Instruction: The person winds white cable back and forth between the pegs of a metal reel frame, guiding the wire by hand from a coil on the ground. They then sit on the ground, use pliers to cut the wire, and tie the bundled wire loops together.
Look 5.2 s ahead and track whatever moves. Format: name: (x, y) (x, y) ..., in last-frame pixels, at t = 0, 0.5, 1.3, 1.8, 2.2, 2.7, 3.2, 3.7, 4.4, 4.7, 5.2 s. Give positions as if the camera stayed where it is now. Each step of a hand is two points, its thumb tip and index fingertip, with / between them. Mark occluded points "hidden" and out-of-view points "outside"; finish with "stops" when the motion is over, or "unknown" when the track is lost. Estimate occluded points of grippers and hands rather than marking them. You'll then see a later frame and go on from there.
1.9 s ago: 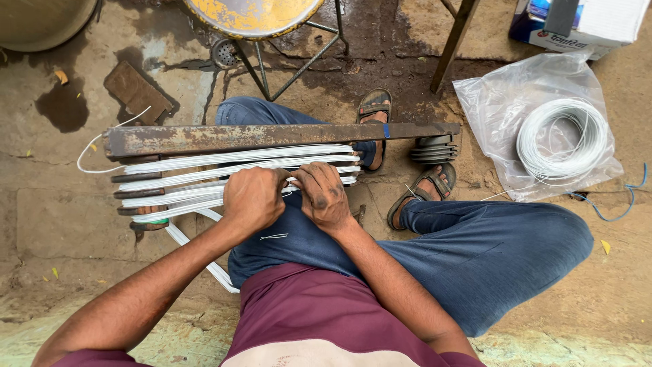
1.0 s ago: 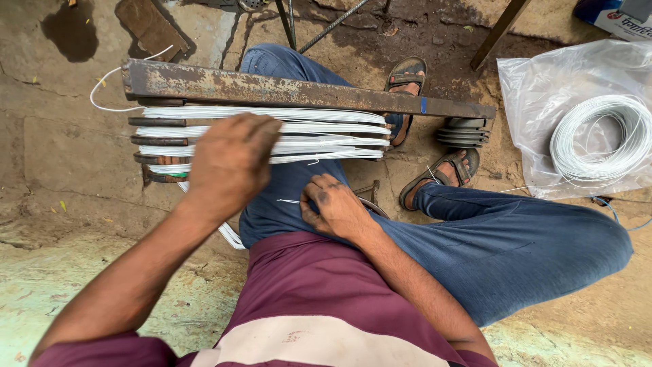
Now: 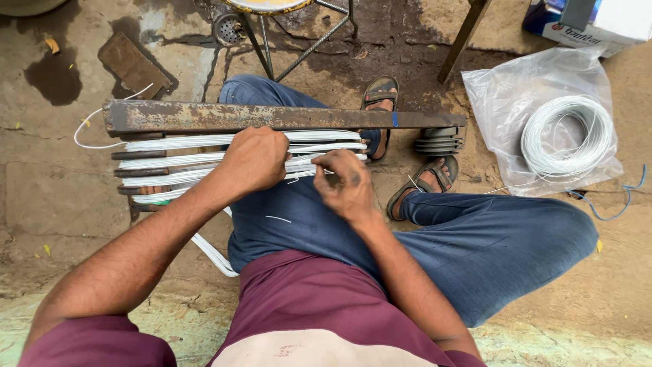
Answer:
short white wire tie: (309, 162) (305, 162) (297, 156) (292, 153) (290, 151) (287, 152) hidden hidden hidden hidden hidden
short white wire tie: (278, 218) (278, 218) (278, 218) (278, 218) (278, 218) (278, 218) (276, 218) (326, 164) (292, 149) (291, 150) (293, 144)
left hand: (285, 157)/(276, 156) (281, 158)/(294, 146) (283, 162)/(277, 156) (281, 154)/(284, 152) (282, 155)/(279, 154) (289, 154)/(281, 151) (298, 154)/(293, 153) (237, 152)/(244, 141) (275, 156)/(270, 150) (273, 155)/(283, 142) (272, 155)/(275, 149)
right hand: (318, 168)/(317, 161) (308, 168)/(312, 162) (298, 144)/(302, 141) (298, 153)/(302, 150) (297, 152)/(301, 146) (295, 154)/(295, 141) (285, 223)/(285, 218) (321, 171)/(322, 167) (295, 155)/(297, 150) (298, 163)/(297, 153) (297, 145)/(299, 140)

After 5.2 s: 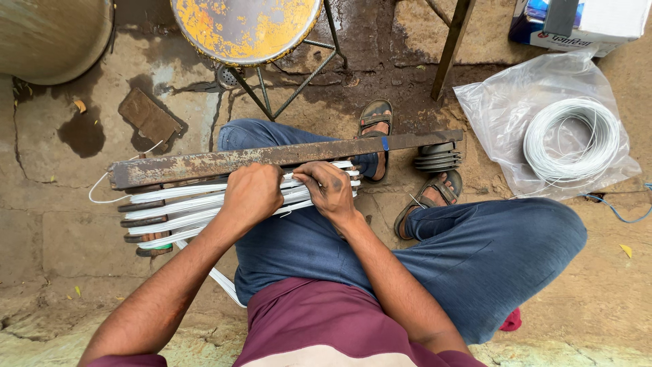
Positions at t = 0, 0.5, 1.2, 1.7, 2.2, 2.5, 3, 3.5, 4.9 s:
metal reel frame wound with white wire: (271, 172) (272, 172) (263, 171) (253, 168) (274, 168) (282, 165) (291, 157) (298, 150) (374, 76)
left hand: (273, 187)/(276, 181) (276, 183)/(284, 174) (280, 176)/(278, 174) (268, 175)/(263, 175) (285, 175)/(278, 176) (295, 171)/(289, 172) (302, 168)/(298, 165) (308, 162)/(305, 157) (247, 0)/(260, 16)
right hand: (295, 176)/(297, 171) (298, 174)/(300, 167) (295, 182)/(294, 175) (284, 173)/(286, 168) (297, 169)/(297, 164) (304, 169)/(304, 161) (312, 157)/(312, 150) (322, 147)/(320, 138) (420, 59)/(404, 44)

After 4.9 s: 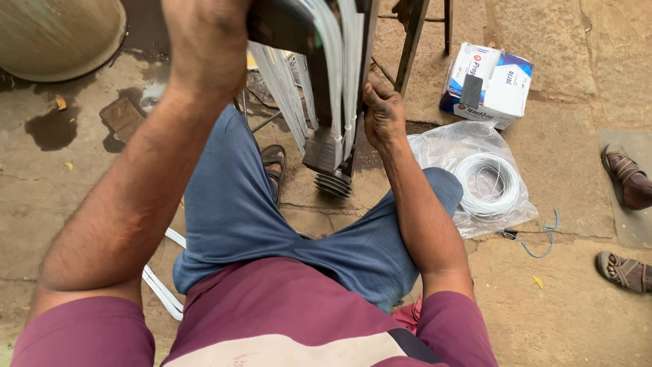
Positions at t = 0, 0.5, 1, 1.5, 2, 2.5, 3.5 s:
metal reel frame wound with white wire: (331, 76) (420, 88) (433, 71) (431, 115) (447, 131) (473, 118) (543, 145)
metal wrench: hidden hidden hidden hidden hidden (234, 148) (360, 142)
right hand: (367, 83)/(357, 74) (429, 113)/(420, 111) (412, 106)/(404, 108) (443, 106)/(433, 115) (458, 122)/(449, 134) (442, 115)/(432, 128) (419, 154)/(440, 139)

